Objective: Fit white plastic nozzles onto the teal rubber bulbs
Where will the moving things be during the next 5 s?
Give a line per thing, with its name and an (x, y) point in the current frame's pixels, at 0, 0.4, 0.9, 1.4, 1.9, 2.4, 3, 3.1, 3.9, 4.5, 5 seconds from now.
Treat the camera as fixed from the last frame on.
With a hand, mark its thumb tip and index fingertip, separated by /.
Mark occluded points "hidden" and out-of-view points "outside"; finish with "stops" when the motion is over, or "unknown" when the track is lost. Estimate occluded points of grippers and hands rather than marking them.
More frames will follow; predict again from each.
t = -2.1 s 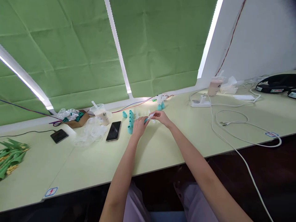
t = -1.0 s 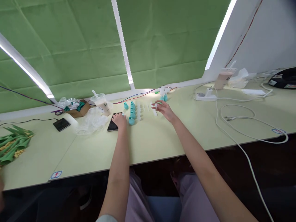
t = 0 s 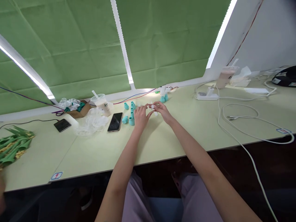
white plastic nozzle: (153, 107) (150, 110) (149, 111) (149, 111) (148, 111) (148, 111) (149, 110) (147, 109) (139, 110) (139, 110) (142, 111)
left hand: (150, 110)/(147, 105) (150, 111)/(150, 109) (148, 112)/(150, 110) (148, 112)/(150, 111) (147, 111)/(148, 110) (148, 112)/(149, 110) (148, 111)/(149, 109) (146, 110)/(147, 108) (139, 109)/(139, 110) (139, 110)/(140, 110) (143, 110)/(144, 111)
right hand: (155, 105)/(155, 105) (150, 109)/(150, 110) (150, 110)/(150, 110) (150, 110)/(151, 111) (149, 110)/(148, 109) (150, 110)/(150, 110) (152, 108)/(152, 108) (153, 106)/(153, 107) (151, 110)/(149, 112) (151, 111)/(150, 112) (148, 113)/(144, 110)

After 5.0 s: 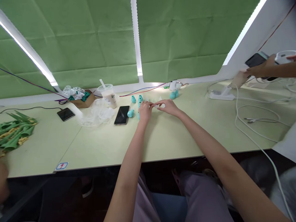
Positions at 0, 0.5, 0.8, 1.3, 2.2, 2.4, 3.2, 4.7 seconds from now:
teal rubber bulb: (130, 113) (130, 113) (133, 113) (131, 107) (163, 109) (163, 109) (163, 109) (136, 100)
white plastic nozzle: (154, 105) (169, 109) (171, 113) (172, 114) (172, 114) (172, 114) (172, 114) hidden
translucent white plastic connector: hidden hidden hidden hidden (171, 104) (171, 104) hidden (136, 92)
left hand: (153, 104)/(154, 105) (148, 102)/(148, 100) (131, 110)/(129, 110) (132, 107)/(129, 107) (164, 109)/(164, 104) (163, 110)/(164, 105) (162, 111)/(164, 107) (138, 99)/(136, 96)
right hand: (158, 108)/(154, 105) (168, 111)/(167, 109) (171, 115)/(170, 113) (171, 108)/(171, 107) (171, 104)/(168, 104) (171, 103)/(169, 104) (181, 95)/(179, 98) (156, 106)/(154, 108)

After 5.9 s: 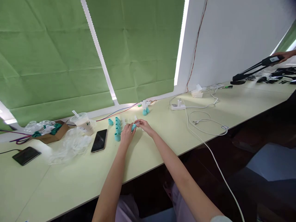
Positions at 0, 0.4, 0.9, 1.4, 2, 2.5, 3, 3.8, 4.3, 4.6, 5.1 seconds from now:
teal rubber bulb: (134, 128) (133, 128) (134, 129) (134, 129) (133, 129) (131, 127) (130, 126) (110, 124) (109, 125) stops
translucent white plastic connector: (136, 124) (136, 124) (136, 124) (136, 125) (136, 125) (138, 122) (137, 122) (137, 123) (133, 126) (128, 134) (126, 137)
left hand: (135, 128)/(133, 123) (135, 128)/(133, 125) (135, 128)/(134, 128) (135, 128)/(133, 129) (134, 128)/(133, 131) (132, 126)/(130, 125) (132, 125)/(129, 123) (111, 121)/(109, 121) (109, 122)/(107, 122) (111, 125)/(108, 124) (110, 125)/(106, 124)
right hand: (136, 125)/(135, 122) (135, 126)/(136, 123) (135, 126)/(135, 124) (135, 127)/(135, 124) (135, 126)/(135, 124) (137, 123)/(137, 120) (136, 124)/(137, 121) (137, 124)/(136, 121) (133, 128)/(132, 125) (129, 136)/(127, 133) (126, 139)/(125, 135)

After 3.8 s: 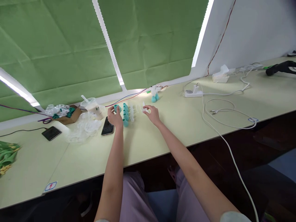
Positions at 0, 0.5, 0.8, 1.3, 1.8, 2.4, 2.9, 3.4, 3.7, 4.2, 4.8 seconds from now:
translucent white plastic connector: (144, 110) (140, 112) (135, 120) (133, 123) stops
left hand: (117, 107)/(115, 107) (116, 108)/(114, 108) (118, 110)/(116, 110) (117, 111)/(114, 109) (114, 122)/(106, 118) unknown
right hand: (144, 111)/(143, 108) (140, 114)/(139, 111) (135, 122)/(134, 119) (133, 125)/(132, 121) (134, 121)/(134, 114) (142, 113)/(139, 110) (145, 114)/(138, 109) (146, 113)/(137, 109) (146, 112)/(138, 109) (158, 101)/(153, 95) (154, 96)/(151, 94)

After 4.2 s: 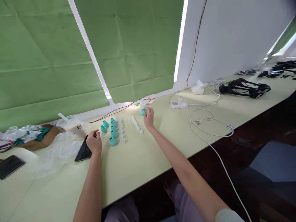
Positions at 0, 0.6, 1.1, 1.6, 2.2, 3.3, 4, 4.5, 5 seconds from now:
teal rubber bulb: (143, 112) (142, 113) (126, 126) hidden hidden (100, 141) stops
white plastic nozzle: (142, 104) (142, 104) (130, 124) (127, 128) (126, 128) (132, 123) (129, 125) (124, 130) (122, 130)
left hand: (97, 132)/(99, 130) (95, 132)/(96, 129) (127, 132)/(125, 123) (126, 131)/(123, 128) (125, 132)/(123, 129) (98, 134)/(94, 134) (105, 128)/(101, 124) (124, 131)/(124, 128) (123, 132)/(123, 128)
right hand: (147, 115)/(143, 109) (144, 109)/(140, 108) (126, 127)/(128, 123) (125, 130)/(123, 126) (125, 130)/(124, 127) (133, 121)/(131, 122) (129, 123)/(131, 124) (124, 129)/(126, 129) (124, 129)/(123, 128)

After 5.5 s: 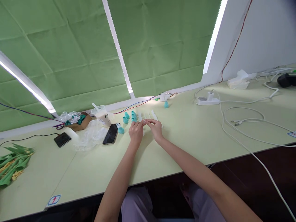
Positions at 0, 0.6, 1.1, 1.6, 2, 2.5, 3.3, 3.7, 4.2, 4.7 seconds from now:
white plastic nozzle: (144, 121) (144, 121) (144, 121) (144, 121) (144, 121) (144, 120) (129, 120) (126, 119) stops
left hand: (143, 123)/(143, 120) (144, 123)/(144, 121) (144, 123)/(144, 121) (144, 123)/(144, 121) (145, 123)/(144, 121) (144, 123)/(144, 120) (128, 119)/(128, 120) (125, 119)/(126, 119) stops
right hand: (145, 120)/(145, 121) (145, 120)/(145, 121) (145, 120)/(144, 121) (145, 120)/(145, 121) (146, 120)/(146, 120) (145, 119)/(145, 120) (150, 119)/(150, 121) (152, 121)/(150, 123) stops

